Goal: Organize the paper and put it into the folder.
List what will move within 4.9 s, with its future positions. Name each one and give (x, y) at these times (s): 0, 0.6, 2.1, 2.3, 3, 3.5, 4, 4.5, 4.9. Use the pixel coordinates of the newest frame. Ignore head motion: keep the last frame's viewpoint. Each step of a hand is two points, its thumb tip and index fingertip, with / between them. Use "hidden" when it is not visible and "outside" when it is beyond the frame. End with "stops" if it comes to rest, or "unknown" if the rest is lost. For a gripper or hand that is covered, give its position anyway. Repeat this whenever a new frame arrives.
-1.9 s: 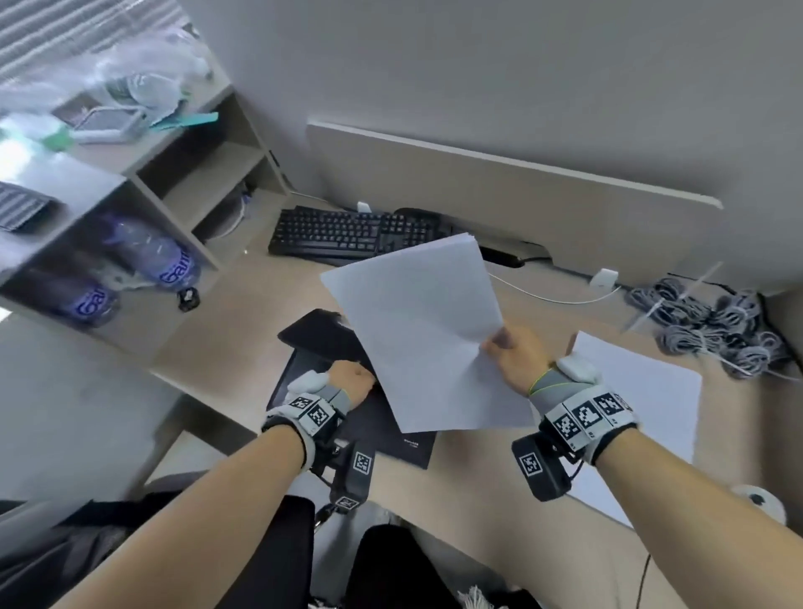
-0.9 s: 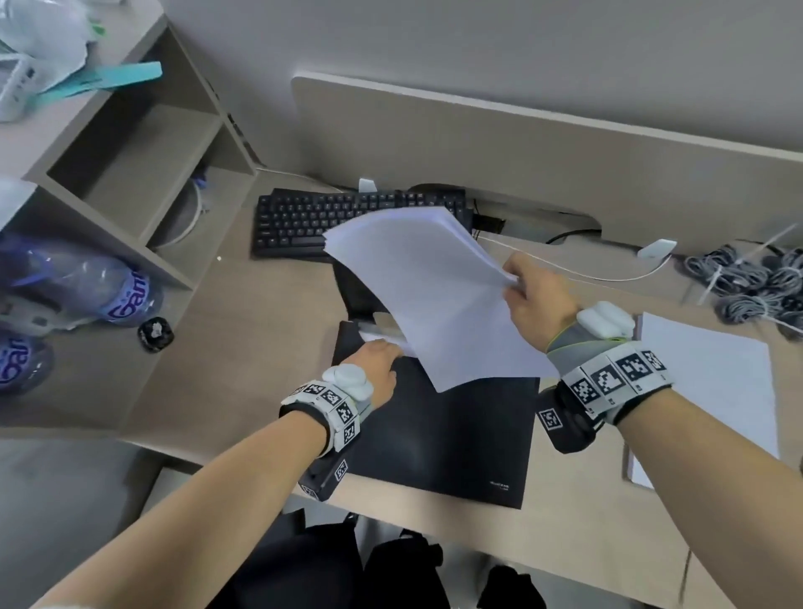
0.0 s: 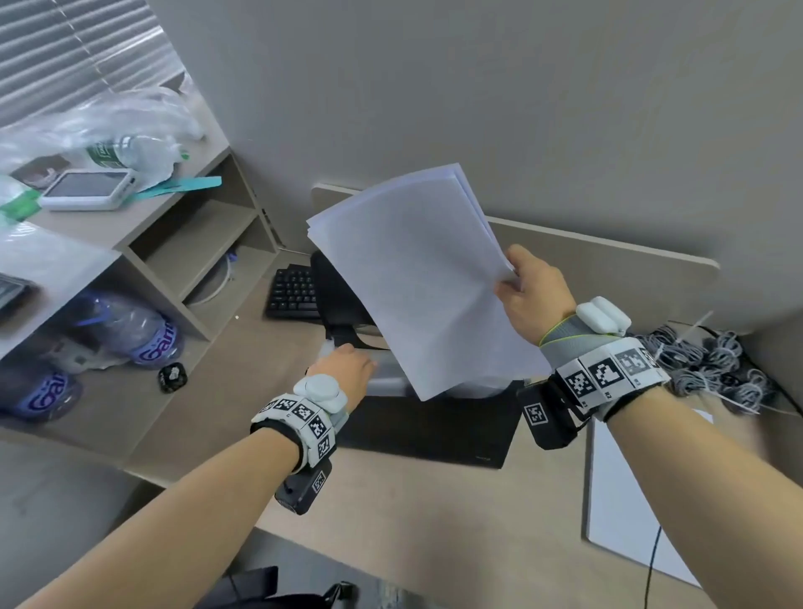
sheaf of white paper: (424, 283) (426, 276) (441, 277) (438, 278) (441, 281) (444, 278) (436, 281) (432, 294) (429, 333)
black expanding folder: (424, 404) (429, 406) (436, 409) stops
left hand: (365, 366)/(361, 371) (359, 373)/(359, 378) (350, 392)/(371, 374) (350, 383)/(371, 369) (358, 382)/(371, 382) (368, 392)/(380, 386) (409, 424)/(403, 396) (417, 404)/(395, 409) (405, 400)/(389, 397)
right hand: (506, 281)/(508, 280) (514, 281)/(514, 277) (526, 284)/(526, 280) (524, 285)/(523, 280) (527, 290)/(525, 284) (531, 284)/(531, 280) (523, 281)/(524, 277) (518, 292)/(520, 286) (516, 313)/(506, 303)

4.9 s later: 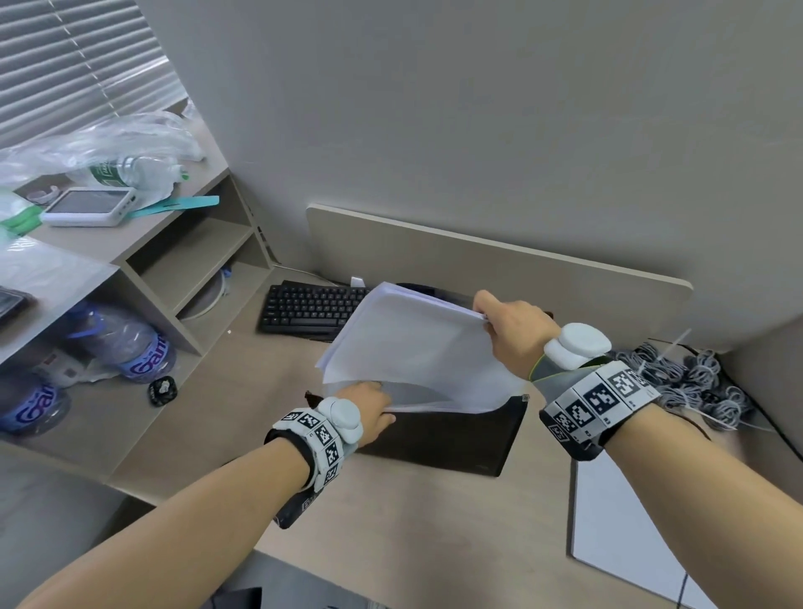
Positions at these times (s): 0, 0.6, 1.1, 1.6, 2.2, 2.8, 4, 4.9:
sheaf of white paper: (417, 348) (415, 351) (411, 360) (411, 386) hidden hidden hidden hidden
black expanding folder: (427, 421) (422, 414) (421, 413) (419, 401) (380, 476) (349, 475) stops
sheaf of white paper: (625, 517) (625, 517) (625, 517) (625, 517) (625, 517) (625, 517) (667, 477) (654, 476)
left hand: (392, 413)/(377, 410) (350, 401)/(355, 404) (351, 405)/(356, 407) (350, 407)/(354, 411) (343, 426)/(348, 406) (539, 484)/(527, 476) (556, 478)/(551, 476) (541, 478)/(533, 473)
right hand: (497, 328)/(486, 319) (493, 323)/(477, 312) (470, 336)/(461, 321) (459, 318)/(463, 316) (434, 380)/(427, 381) (616, 456)/(609, 453) (710, 538)/(684, 514) (686, 522)/(683, 517)

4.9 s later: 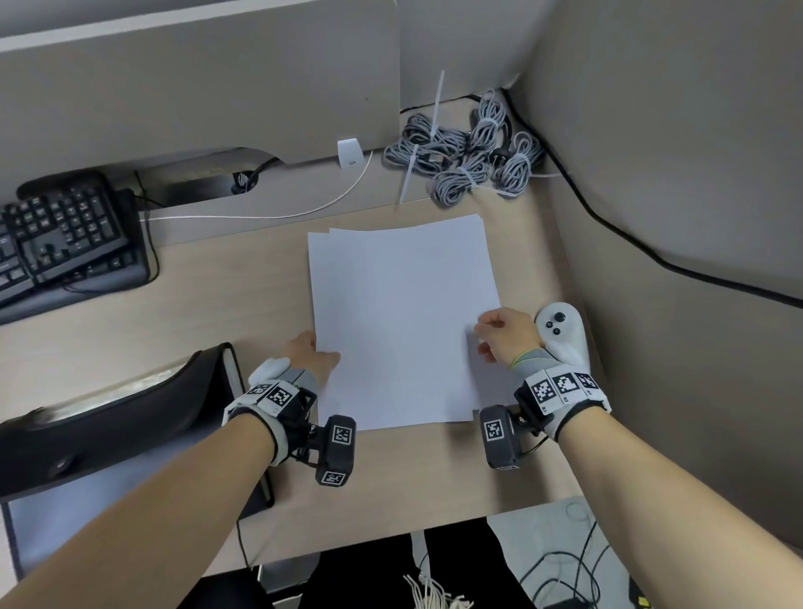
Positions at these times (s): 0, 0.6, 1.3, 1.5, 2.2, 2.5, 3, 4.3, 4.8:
sheaf of white paper: (404, 323) (395, 331) (418, 336) (466, 315) (451, 304) (452, 305) (424, 334) (461, 314) (458, 312)
left hand: (331, 357)/(323, 355) (323, 366)/(319, 357) (353, 361)/(363, 362) (349, 349)/(357, 346) (344, 343)/(335, 344) (353, 349)/(346, 347) (379, 337)/(368, 341) (378, 340)/(362, 350) (362, 336)/(354, 338)
right hand: (479, 329)/(476, 324) (456, 340)/(484, 341) (480, 341)/(480, 336) (523, 329)/(524, 324) (509, 319)/(510, 308) (509, 318)/(507, 306) (489, 337)/(489, 329) (509, 317)/(510, 309) (502, 317)/(503, 306)

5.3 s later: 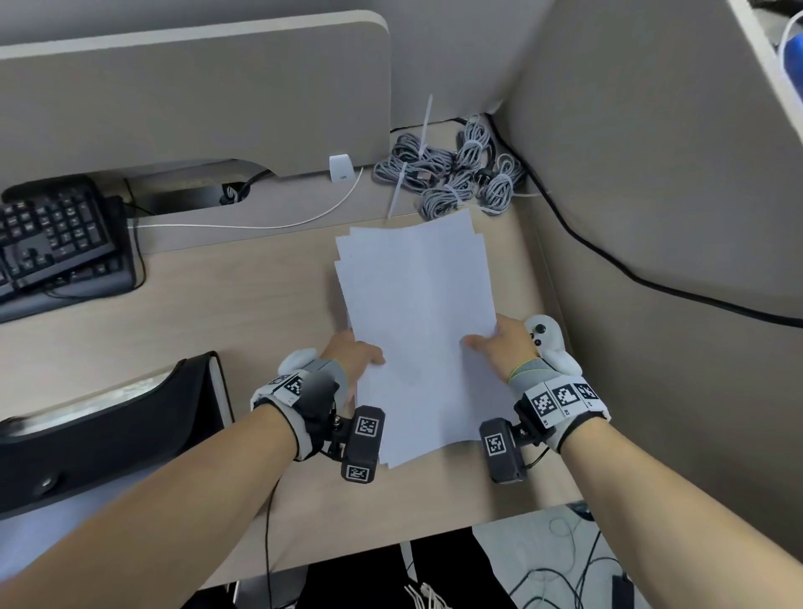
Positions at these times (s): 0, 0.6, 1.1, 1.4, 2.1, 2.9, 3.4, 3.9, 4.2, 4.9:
left hand: (386, 363)/(373, 343) (343, 353)/(357, 349) (356, 354)/(347, 354) (330, 352)/(331, 351) (383, 345)/(378, 337) (369, 369)/(380, 347) (370, 363)/(392, 350) (355, 343)/(360, 326) (339, 345)/(347, 341) (325, 336)/(321, 349)
right hand: (465, 337)/(468, 332) (495, 330)/(501, 318) (496, 333)/(501, 329) (489, 329)/(491, 325) (487, 329)/(492, 328) (473, 327)/(475, 322) (466, 331)/(461, 322) (462, 325)/(470, 308) (482, 333)/(476, 322) (479, 323)/(473, 312)

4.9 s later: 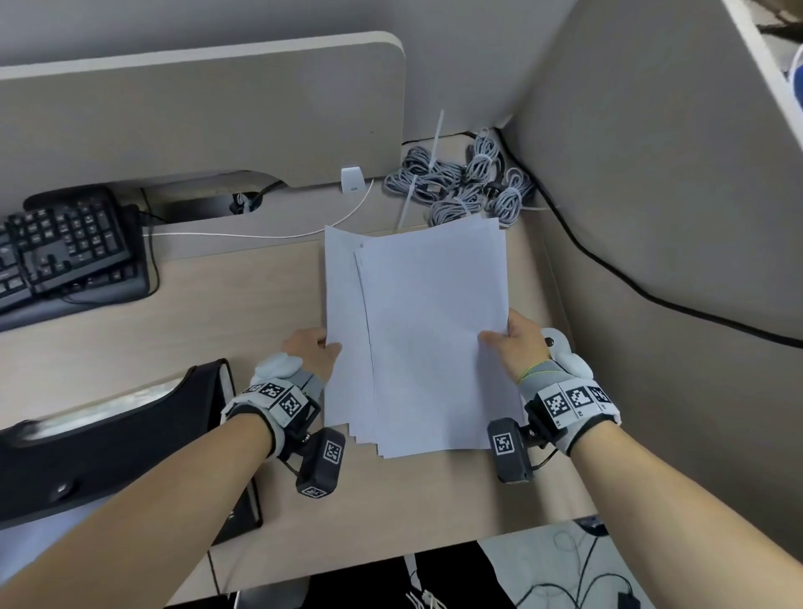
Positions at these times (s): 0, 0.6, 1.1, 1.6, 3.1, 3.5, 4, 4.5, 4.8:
sheaf of white paper: (429, 337) (414, 324) (414, 292) (397, 301) (419, 278) (425, 272) (242, 311) (75, 419) (10, 372)
left hand: (334, 346)/(330, 358) (364, 366)/(356, 346) (356, 331)/(345, 322) (317, 323)/(329, 318) (350, 294)/(349, 280) (363, 303)/(355, 295) (183, 365)/(174, 354) (42, 514)/(55, 516) outside
right hand: (488, 335)/(481, 325) (471, 328)/(467, 321) (467, 320)/(462, 303) (457, 320)/(448, 297) (482, 296)/(480, 293) (476, 303)/(474, 302) (324, 304)/(322, 313) (159, 382)/(134, 375) (89, 353)/(80, 345)

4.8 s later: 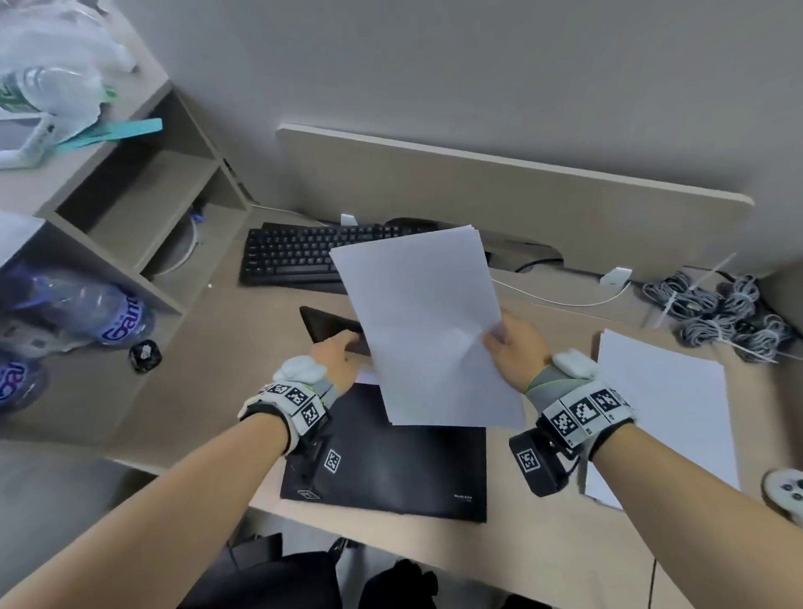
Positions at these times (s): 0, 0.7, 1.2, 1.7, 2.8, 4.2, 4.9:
black expanding folder: (389, 437) (397, 436) (409, 347) (415, 357) (421, 364) (425, 373) (432, 388)
sheaf of white paper: (429, 326) (395, 311) (415, 212) (418, 227) (408, 232) (425, 243) (429, 243)
left hand: (345, 360)/(361, 341) (358, 374)/(360, 357) (330, 334)/(336, 306) (357, 325)/(336, 335) (369, 373)/(345, 344) (386, 367)/(380, 352) (401, 405)/(392, 366)
right hand: (487, 334)/(477, 326) (460, 300)/(448, 301) (509, 205)/(508, 216) (516, 214)/(519, 224) (515, 220)/(517, 232) (525, 221)/(523, 231) (535, 227)/(535, 238)

